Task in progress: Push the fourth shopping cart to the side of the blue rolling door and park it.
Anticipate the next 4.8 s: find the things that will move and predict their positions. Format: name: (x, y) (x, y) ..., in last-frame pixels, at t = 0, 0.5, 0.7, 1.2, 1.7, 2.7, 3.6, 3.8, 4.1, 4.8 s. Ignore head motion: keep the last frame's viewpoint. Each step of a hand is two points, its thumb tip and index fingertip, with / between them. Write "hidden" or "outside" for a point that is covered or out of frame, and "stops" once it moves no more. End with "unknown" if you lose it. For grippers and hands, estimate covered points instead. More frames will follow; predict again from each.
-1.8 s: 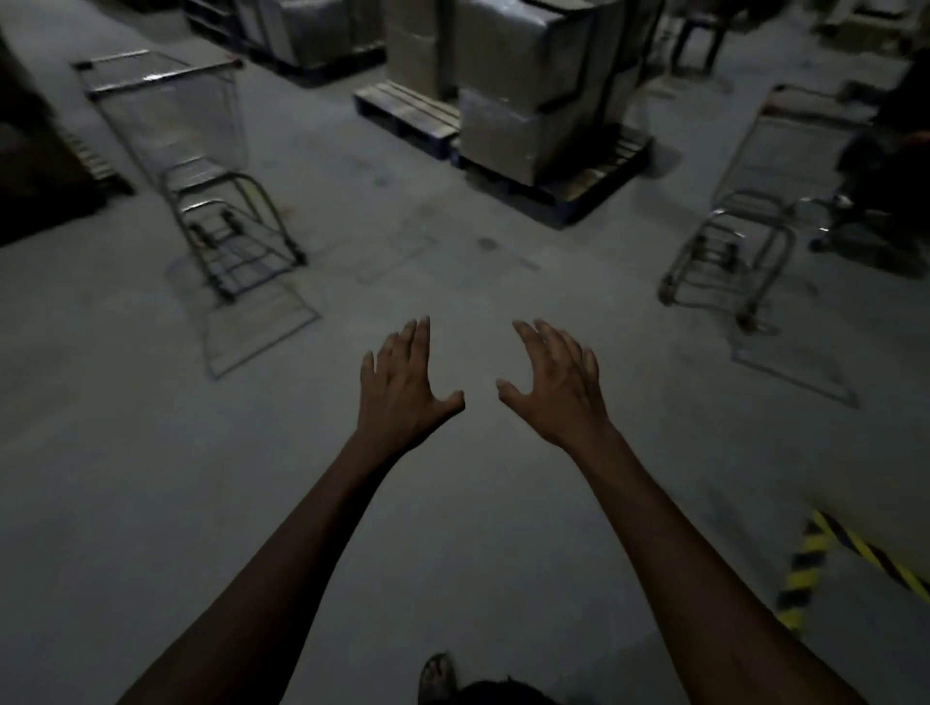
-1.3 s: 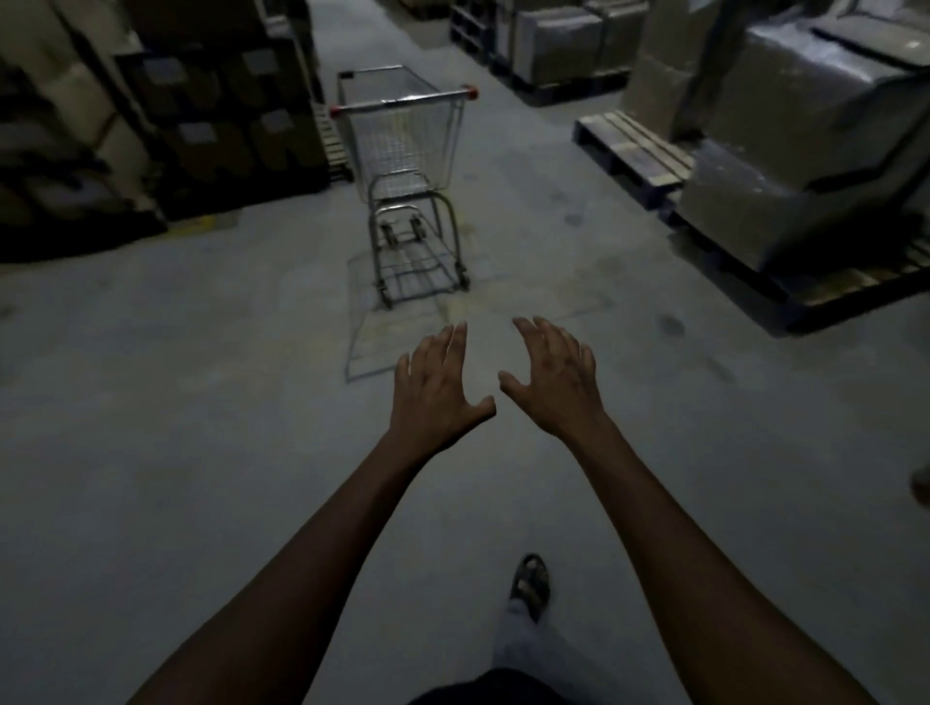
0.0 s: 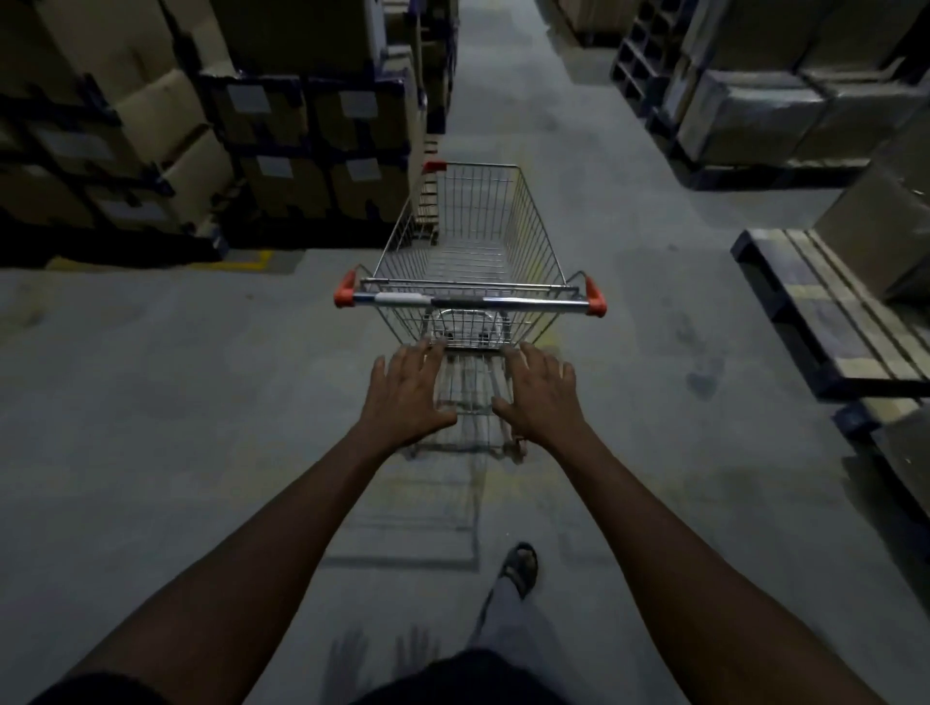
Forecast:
shopping cart with one red front corner and a handle sticker: (469, 254) (459, 259) (460, 263) (473, 266) (493, 292) (628, 418) outside outside outside hidden
left hand: (456, 404)/(437, 332) (452, 336)/(439, 286) (443, 320)/(439, 301) (435, 313)/(422, 311) (416, 353)/(408, 346) (474, 516)/(471, 495) outside outside outside unknown
right hand: (494, 391)/(508, 338) (500, 328)/(503, 297) (499, 317)/(509, 306) (505, 316)/(514, 314) (490, 371)/(502, 369) (551, 602)/(571, 604) outside outside outside unknown

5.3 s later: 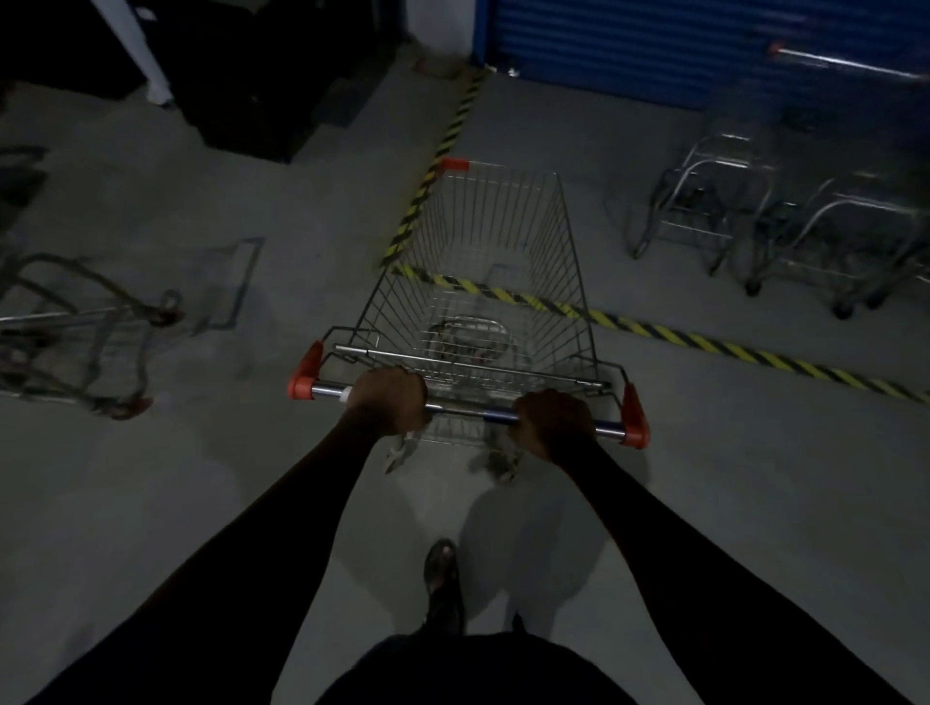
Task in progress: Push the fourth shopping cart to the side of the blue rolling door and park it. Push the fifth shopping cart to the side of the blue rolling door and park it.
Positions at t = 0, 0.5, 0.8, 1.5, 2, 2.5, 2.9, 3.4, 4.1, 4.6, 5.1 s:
shopping cart with one red front corner and a handle sticker: (484, 283) (553, 201) (585, 139) (630, 52) (648, 1) outside outside outside outside hidden hidden
left hand: (430, 414)/(411, 398) (500, 320)/(489, 311) (529, 257)/(519, 251) (576, 153)/(562, 150) (602, 94)/(590, 93) (629, 62)/(616, 64) (628, 70)/(627, 57) (643, 56)/(636, 51) (487, 61)/(449, 42) (348, 116)/(291, 107) (178, 115)/(105, 112)
right hand: (511, 427)/(523, 416) (572, 340)/(588, 341) (601, 272)/(609, 274) (623, 165)/(635, 169) (643, 106)/(651, 109) (667, 74)/(674, 82) (678, 73)/(685, 75) (654, 50)/(657, 54) (491, 49)/(474, 35) (349, 88)/(316, 83) (174, 123)/(131, 98)

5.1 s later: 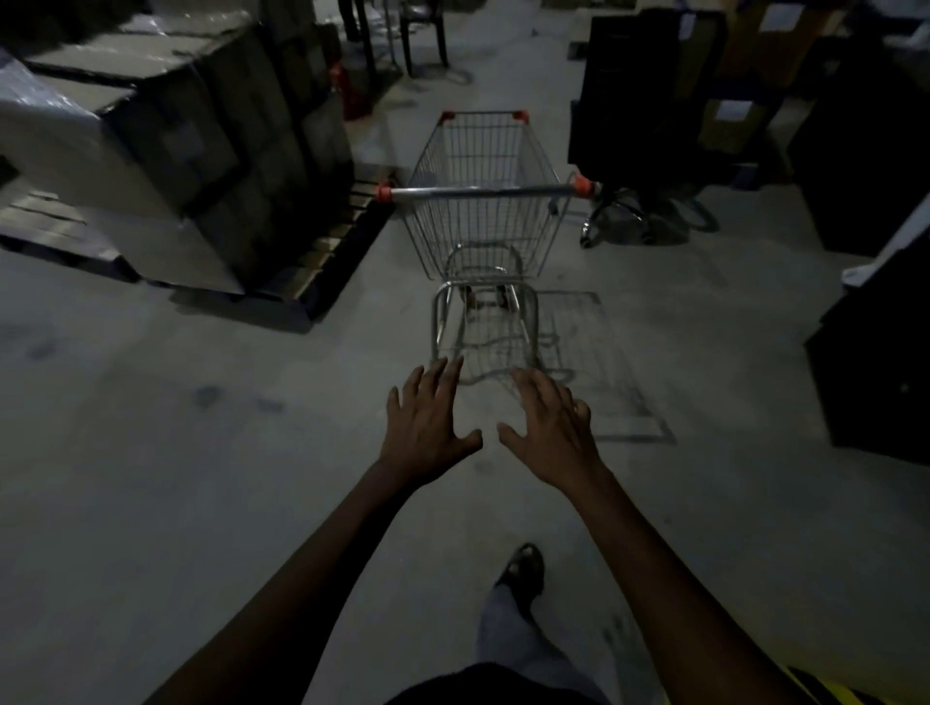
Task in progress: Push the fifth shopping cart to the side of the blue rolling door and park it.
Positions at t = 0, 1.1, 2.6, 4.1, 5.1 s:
shopping cart with two red front corners and a plain handle: (484, 189) (484, 186) (555, 251) outside outside
left hand: (482, 421)/(453, 348) (456, 222)/(452, 187) (448, 286)/(443, 280) (746, 488)/(759, 478) outside
right hand: (499, 410)/(518, 355) (495, 219)/(501, 187) (493, 309)/(504, 314) (759, 564)/(765, 608) outside

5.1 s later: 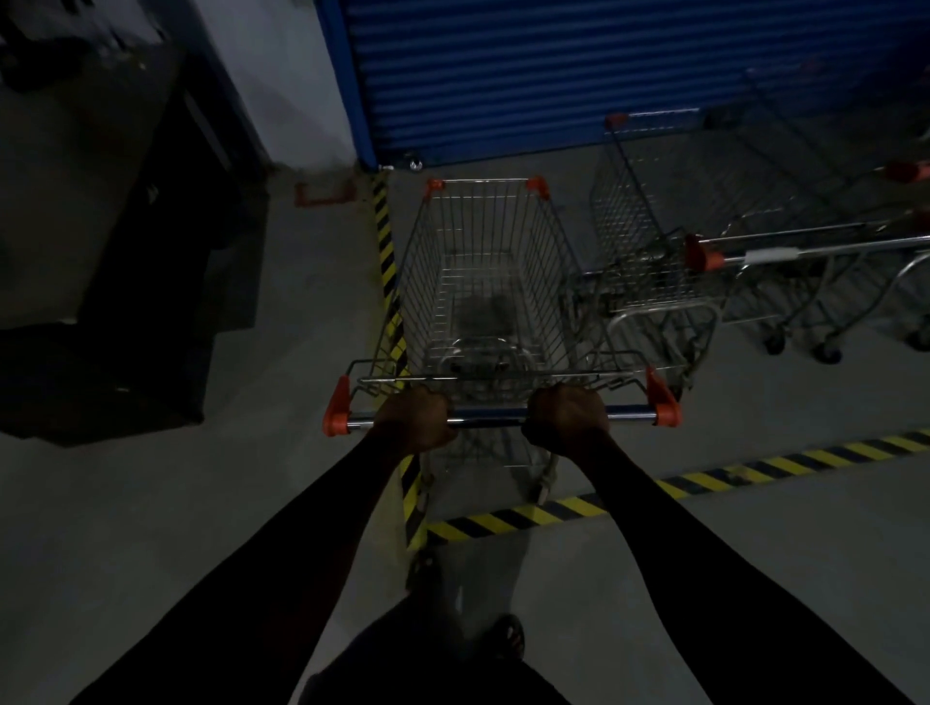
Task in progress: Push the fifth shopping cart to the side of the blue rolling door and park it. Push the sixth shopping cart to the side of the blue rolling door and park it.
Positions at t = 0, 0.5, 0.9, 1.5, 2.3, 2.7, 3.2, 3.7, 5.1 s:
shopping cart with two red front corners and a plain handle: (487, 291) (495, 201) (495, 159) (529, 148) (762, 281) hidden hidden hidden hidden
left hand: (456, 427)/(441, 416) (475, 326)/(457, 329) (470, 287)/(458, 283) (525, 311)/(526, 269) outside outside outside outside outside
right hand: (533, 429)/(550, 428) (536, 325)/(546, 317) (528, 287)/(542, 285) (552, 301)/(565, 267) outside outside outside outside outside

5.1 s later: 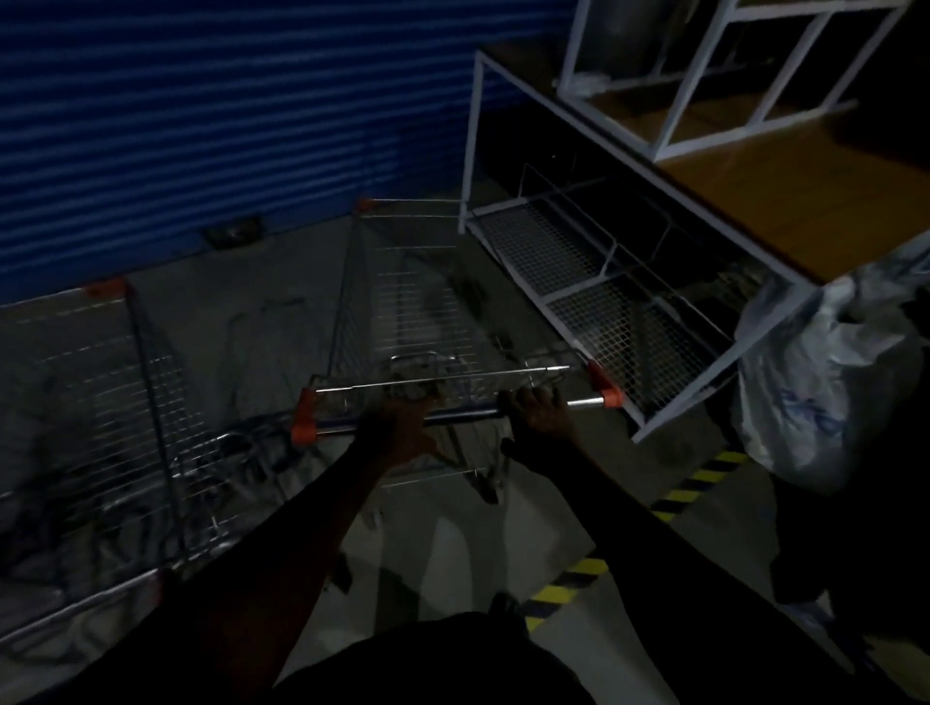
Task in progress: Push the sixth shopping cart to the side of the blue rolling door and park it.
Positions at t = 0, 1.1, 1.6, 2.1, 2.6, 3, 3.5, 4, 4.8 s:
shopping cart with one red front corner and a plain handle: (429, 320) (374, 270) (371, 270) (392, 302) (403, 335) (416, 361) (432, 381) (440, 393) (441, 390)
left hand: (435, 441)/(427, 400) (397, 348)/(379, 351) (397, 350)/(382, 346) (444, 407)/(423, 401) (473, 487)/(451, 482) (508, 540)/(483, 533) (549, 578)/(521, 571) (577, 607)/(545, 600) (575, 604)/(545, 597)
right hand: (510, 458)/(513, 410) (473, 346)/(477, 331) (474, 348)/(477, 330) (516, 375)/(524, 370) (548, 443)/(555, 437) (586, 495)/(593, 484) (623, 538)/(636, 522) (655, 564)/(663, 545) (654, 552)/(669, 549)

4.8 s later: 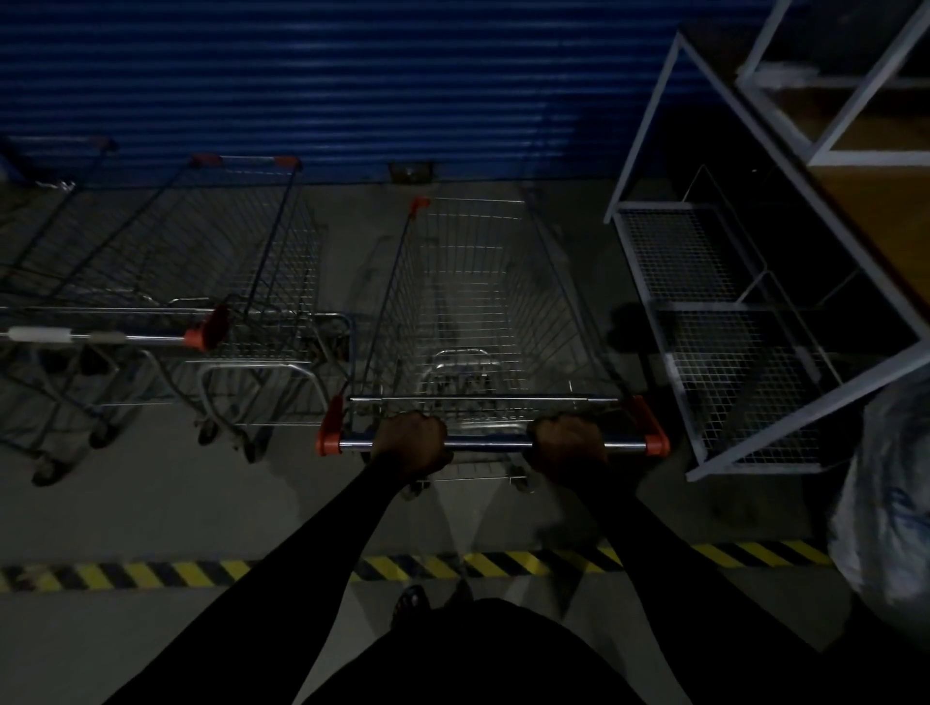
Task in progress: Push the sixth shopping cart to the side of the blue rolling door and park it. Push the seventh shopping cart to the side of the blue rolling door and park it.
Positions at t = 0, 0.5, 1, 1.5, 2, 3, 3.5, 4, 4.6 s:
shopping cart with one red front corner and a plain handle: (472, 311) (475, 312) (490, 329) stops
shopping cart with two red front corners and a white handle label: (201, 250) (201, 250) (201, 250) (201, 250) (201, 250) (211, 261) (218, 250) (235, 218) (261, 181)
left hand: (447, 452)/(432, 441) (453, 462)/(441, 441) (383, 463)/(350, 389) (153, 489)/(97, 417) (36, 426)/outside (51, 349)/(49, 336) (66, 332)/(74, 327) (107, 274)/(109, 270) (161, 228)/(164, 224)
right hand: (534, 454)/(549, 459) (503, 470)/(531, 441) (416, 442)/(417, 393) (192, 457)/(204, 403) (77, 414)/(82, 358) (112, 338)/(135, 336) (136, 356)/(142, 339) (174, 280)/(175, 275) (211, 223)/(214, 220)

